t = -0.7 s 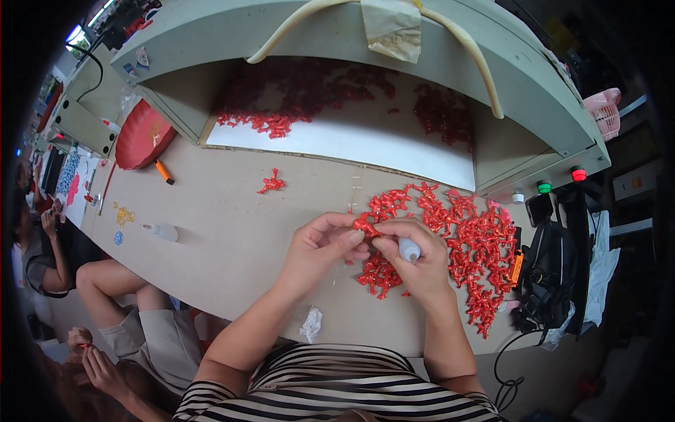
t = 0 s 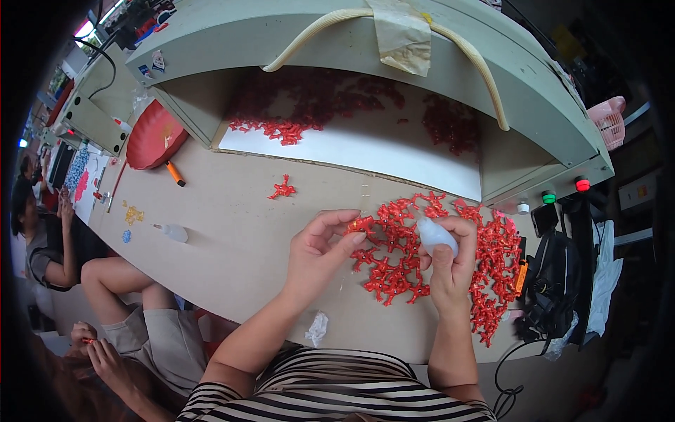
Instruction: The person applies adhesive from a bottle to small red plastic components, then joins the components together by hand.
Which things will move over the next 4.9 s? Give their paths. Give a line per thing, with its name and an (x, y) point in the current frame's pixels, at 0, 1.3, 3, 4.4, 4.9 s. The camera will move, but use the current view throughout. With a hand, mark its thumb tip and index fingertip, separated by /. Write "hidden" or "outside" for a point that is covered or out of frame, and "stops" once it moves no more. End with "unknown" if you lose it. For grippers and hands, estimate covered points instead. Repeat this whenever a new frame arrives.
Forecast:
small translucent glue bottle: (436, 236) (423, 254) (425, 253) (423, 255) (419, 256)
right hand: (427, 249)/(432, 231) (401, 262)/(428, 241) (399, 263)/(429, 242) (398, 265)/(427, 242) (394, 265)/(422, 243)

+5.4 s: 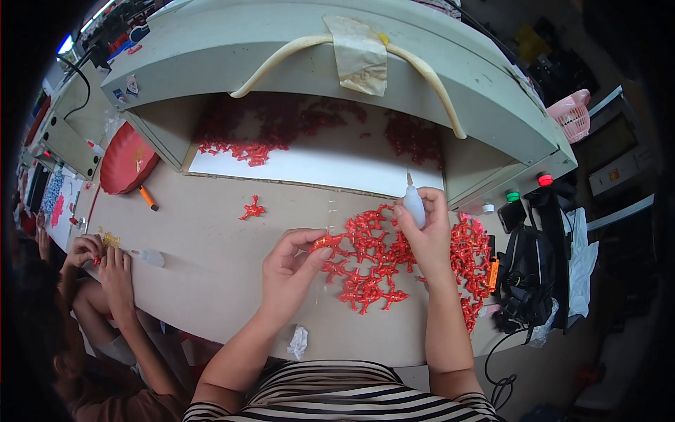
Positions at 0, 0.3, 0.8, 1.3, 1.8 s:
small translucent glue bottle: (415, 206) (433, 166) (430, 167) (408, 246) (409, 254)
red plastic figure body with gold markings: (326, 243) (331, 241) (332, 241) (348, 256) (347, 257)
small red plastic part: hidden hidden hidden (384, 236) (370, 248)
left hand: (326, 253)/(323, 236) (328, 253)/(327, 236) (331, 254)/(330, 237) (346, 268)/(349, 244) (345, 267)/(348, 245)
right hand: (402, 210)/(414, 201) (423, 166)/(427, 158) (415, 173)/(419, 163) (393, 238)/(393, 235) (379, 252)/(383, 243)

